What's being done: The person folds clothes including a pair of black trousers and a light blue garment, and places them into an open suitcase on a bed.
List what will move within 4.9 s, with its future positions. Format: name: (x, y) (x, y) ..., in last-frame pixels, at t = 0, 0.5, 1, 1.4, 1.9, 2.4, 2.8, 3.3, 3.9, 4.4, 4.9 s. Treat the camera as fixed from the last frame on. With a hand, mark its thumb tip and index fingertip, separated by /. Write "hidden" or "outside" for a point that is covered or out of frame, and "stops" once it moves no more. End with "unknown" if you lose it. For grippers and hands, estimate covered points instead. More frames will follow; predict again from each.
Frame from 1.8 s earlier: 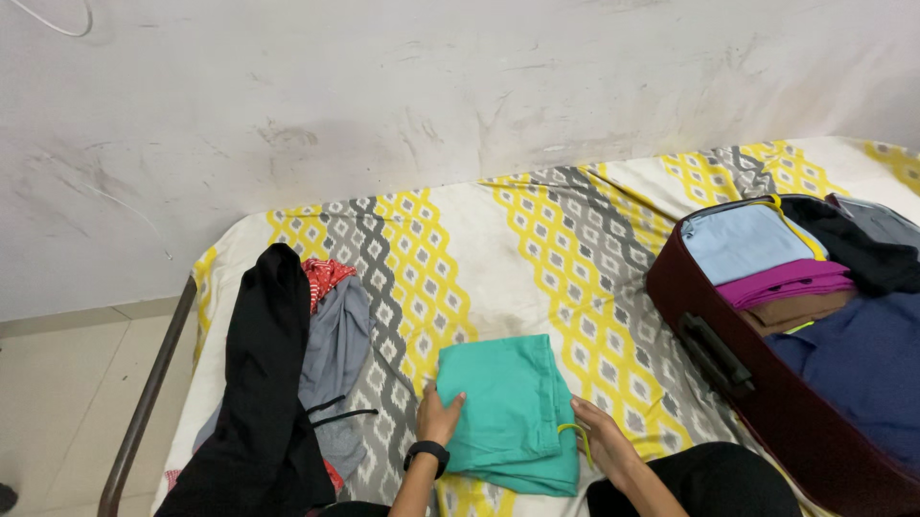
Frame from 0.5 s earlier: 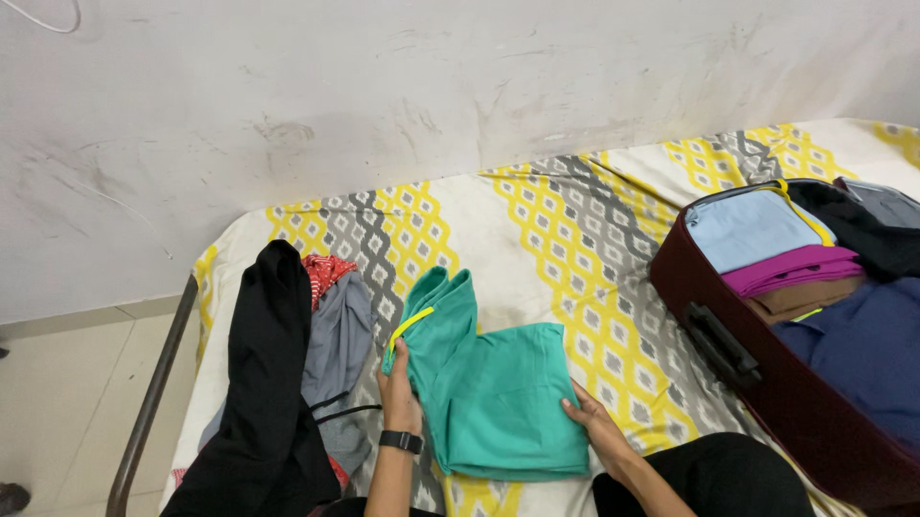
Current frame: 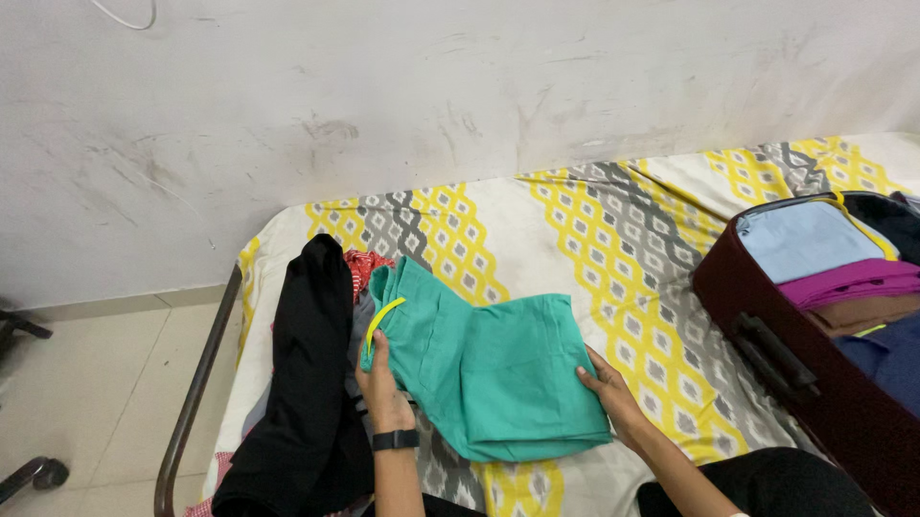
teal green drawstring trousers: (489, 376) (482, 386) (488, 387) (486, 396) (467, 389) (504, 388) (511, 382) (517, 371) (515, 397) (546, 377) (544, 380)
left hand: (378, 335)/(382, 326) (389, 339)/(385, 327) (383, 341)/(380, 328) (361, 343)/(356, 323) (350, 344)/(334, 325) (449, 356)/(423, 325) (486, 377)/(474, 346) (499, 401)/(491, 386) (501, 380)/(497, 355) (503, 384)/(500, 361) (496, 398)/(489, 372)
right hand: (579, 369)/(577, 344) (485, 406)/(505, 378) (520, 413)/(508, 397) (566, 356)/(564, 335) (565, 348)/(560, 324) (617, 359)/(614, 317) (623, 349)/(611, 312) (517, 443)/(521, 387) (566, 382)/(559, 364) (740, 323)/(724, 316) (605, 384)/(612, 345)

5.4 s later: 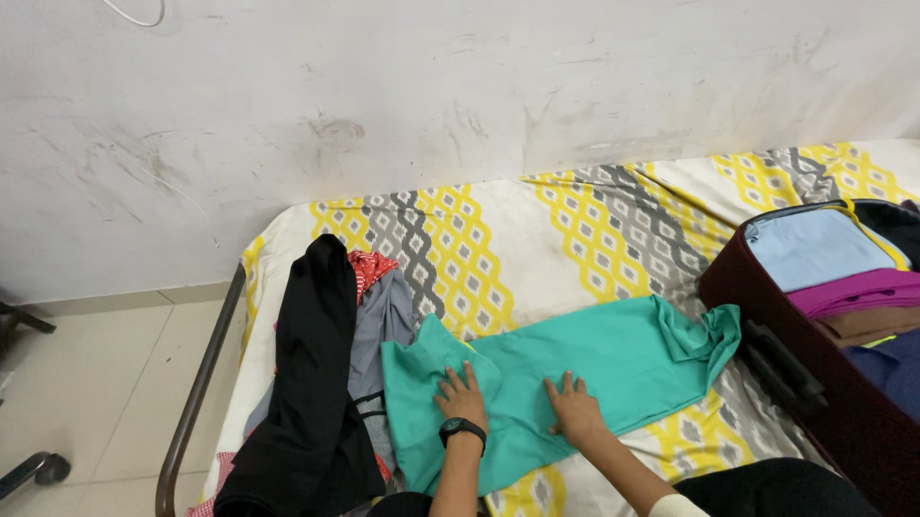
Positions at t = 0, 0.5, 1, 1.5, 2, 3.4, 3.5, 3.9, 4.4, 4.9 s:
teal green drawstring trousers: (535, 381) (555, 373) (584, 384) (582, 382) (579, 375) (596, 390) (596, 392) (630, 400) (646, 213) (716, 35)
left hand: (480, 415)/(463, 366) (506, 356)/(504, 353) (547, 373)/(559, 372) (513, 360)/(477, 337) (586, 424)/(560, 390) (485, 366)/(501, 365) (482, 368)/(497, 368) (515, 411)/(500, 372) (448, 156)/(450, 148) outside
right hand: (555, 435)/(547, 378) (558, 436)/(556, 391) (608, 434)/(615, 403) (612, 413)/(604, 415) (561, 463)/(561, 432) (656, 356)/(635, 347) (677, 340)/(655, 335) (717, 393)/(688, 342) (863, 66)/(830, 56) outside

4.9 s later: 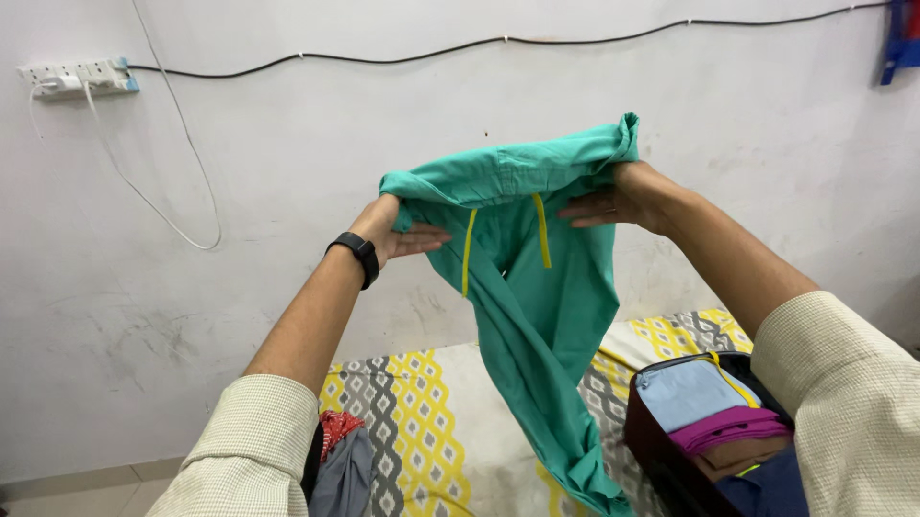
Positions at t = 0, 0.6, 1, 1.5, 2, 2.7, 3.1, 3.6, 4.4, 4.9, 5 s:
teal green drawstring trousers: (520, 273) (505, 249) (495, 259) (493, 338) (513, 371) (533, 376) (551, 379) (556, 301) (532, 341) (475, 412) (480, 422)
left hand: (404, 188)/(428, 209) (359, 146)/(365, 143) (352, 166)/(360, 184) (358, 226)/(365, 210) (402, 250)/(392, 258) (402, 232)/(394, 263) (517, 209)/(523, 224) (581, 338)/(512, 292) (448, 394)/(420, 360) (409, 377)/(407, 353) (428, 370)/(425, 354)
right hand: (595, 161)/(570, 186) (621, 141)/(605, 129) (604, 168)/(591, 136) (608, 230)/(603, 248) (641, 244)/(617, 233) (652, 217)/(645, 239) (543, 248)/(532, 224) (580, 161)/(564, 164) (746, 225)/(746, 217) (624, 463)/(612, 460) (611, 471)/(597, 471)

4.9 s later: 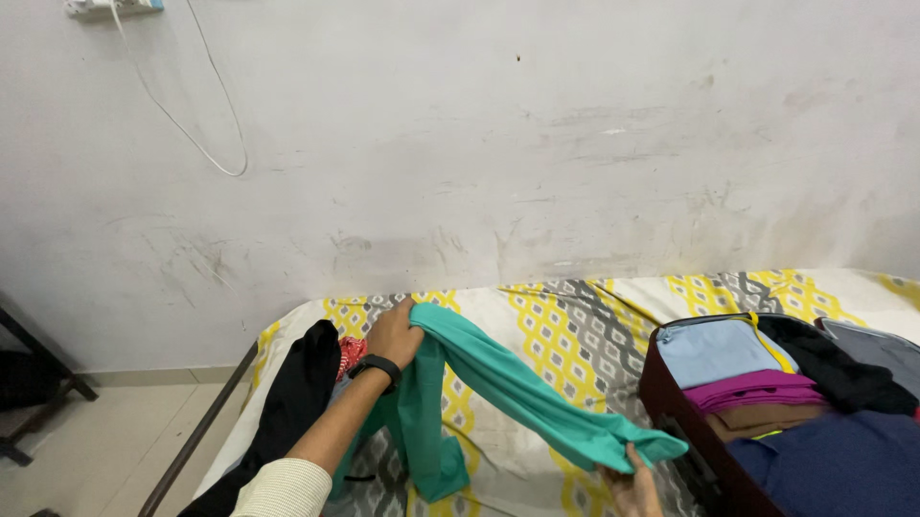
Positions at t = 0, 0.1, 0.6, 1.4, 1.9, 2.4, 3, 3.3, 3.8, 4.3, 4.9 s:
teal green drawstring trousers: (482, 366) (486, 376) (550, 405) (548, 429) (577, 460) (571, 448) (409, 346) (300, 377) (184, 399) (300, 437) (340, 376)
left hand: (414, 327)/(413, 303) (433, 322)/(432, 305) (542, 336)/(534, 337) (573, 355)/(542, 315) (652, 385)/(611, 315) (588, 430)/(561, 377) (397, 341)/(368, 311) (297, 368)/(267, 335) (196, 382)/(157, 341) (340, 444)/(319, 401) (378, 419)/(350, 387)
right hand: (635, 430)/(624, 425) (620, 437)/(606, 434) (558, 469)/(614, 421) (567, 454)/(582, 411) (564, 465)/(577, 442) (566, 455)/(565, 436) (528, 484)/(536, 432) (484, 504)/(485, 451) outside/(447, 466) (483, 500)/(449, 472) outside/(449, 471)

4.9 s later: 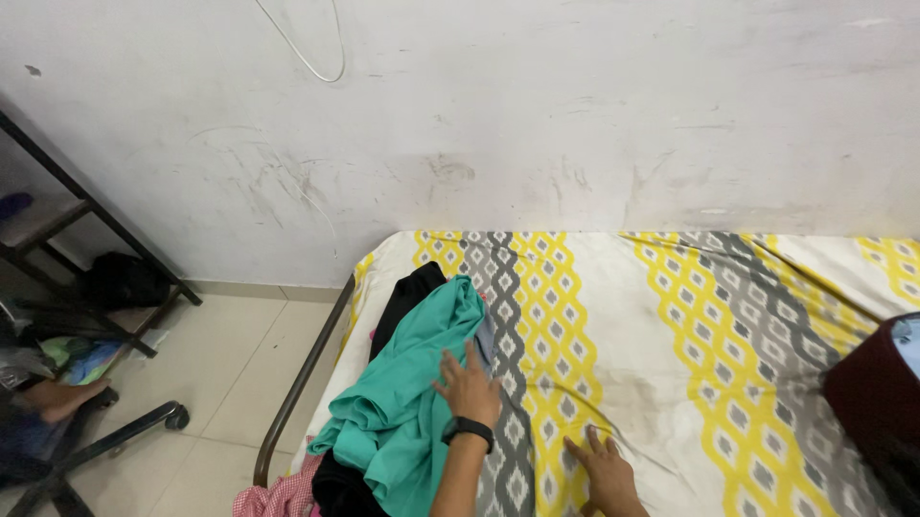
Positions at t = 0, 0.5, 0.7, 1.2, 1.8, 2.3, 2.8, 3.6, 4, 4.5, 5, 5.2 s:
light blue garment with yellow drawstring: (908, 345) (908, 345) (908, 345) (908, 345) outside outside (665, 436) (653, 456) (657, 445) (692, 355) (589, 358) (592, 369)
left hand: (498, 382)/(465, 342) (603, 444)/(601, 405) (633, 453)/(637, 412) (683, 465)/(690, 424) (670, 464)/(681, 427) (664, 459)/(674, 422) (626, 471)/(620, 466) (604, 466)/(604, 447) (626, 481)/(625, 449) (730, 418)/(708, 384) (634, 349)/(645, 362) (622, 380)/(616, 397)
right hand: (592, 513)/(566, 440) outside/(608, 472) (736, 478)/(726, 434) outside (915, 357)/(919, 353) outside (668, 493)/(675, 501) outside (683, 462)/(665, 467) (691, 355)/(687, 358) (644, 375)/(637, 348) (636, 402)/(626, 377)

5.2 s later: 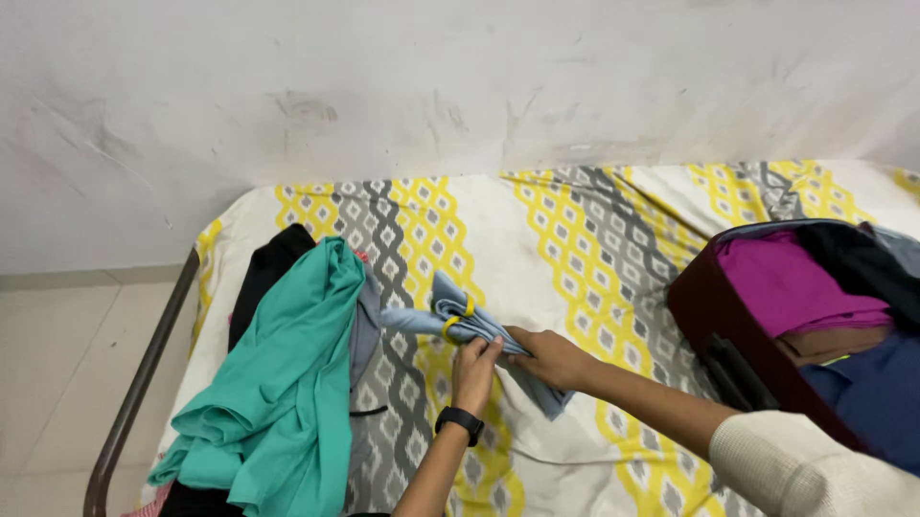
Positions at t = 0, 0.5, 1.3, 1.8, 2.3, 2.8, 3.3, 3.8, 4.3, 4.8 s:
light blue garment with yellow drawstring: (474, 327) (483, 353) (498, 344) (485, 330) (489, 345) (510, 345) (544, 335) (494, 313) (452, 330) (455, 343)
left hand: (498, 338)/(494, 355) (487, 367)/(488, 365) (428, 361)/(428, 367) (443, 347)/(438, 333) (442, 330)/(442, 319) (451, 339)/(439, 326) (478, 352)/(459, 338) (487, 344)/(473, 319) (382, 321)/(369, 323) (378, 341)/(367, 340)
right hand: (511, 360)/(501, 336) (497, 362)/(506, 355) (578, 334)/(577, 330) (518, 356)/(511, 333) (475, 399)/(481, 327) (557, 320)/(550, 312) (610, 296)/(612, 302) (489, 345)/(492, 347) (524, 333)/(520, 325) (502, 373)/(510, 315)

